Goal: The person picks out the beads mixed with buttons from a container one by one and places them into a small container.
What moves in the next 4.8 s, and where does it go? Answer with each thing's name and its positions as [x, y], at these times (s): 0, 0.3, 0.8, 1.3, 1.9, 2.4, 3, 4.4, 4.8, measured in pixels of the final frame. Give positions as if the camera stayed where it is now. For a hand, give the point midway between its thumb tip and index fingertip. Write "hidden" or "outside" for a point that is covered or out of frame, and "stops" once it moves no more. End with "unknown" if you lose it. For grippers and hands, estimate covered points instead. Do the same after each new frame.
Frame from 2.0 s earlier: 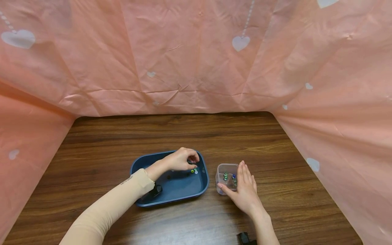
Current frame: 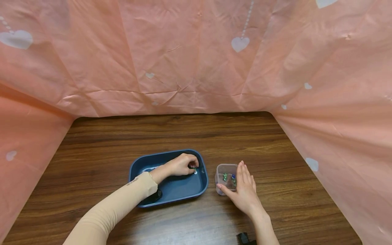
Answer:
small green glass bead: [195, 169] [195, 169] [196, 166] [198, 164] [200, 162] [204, 160] [212, 160] [230, 165] hidden
left hand: [201, 169] [200, 168] [201, 166] [203, 164] [205, 161] [209, 161] [216, 160] [235, 166] unknown

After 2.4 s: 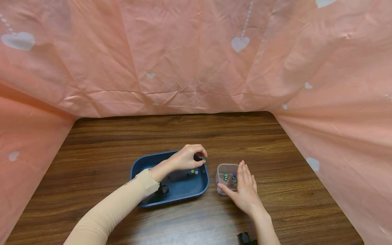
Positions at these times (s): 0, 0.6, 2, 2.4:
small green glass bead: [204, 160] [212, 160] [230, 164] hidden
left hand: [210, 160] [217, 160] [235, 165] unknown

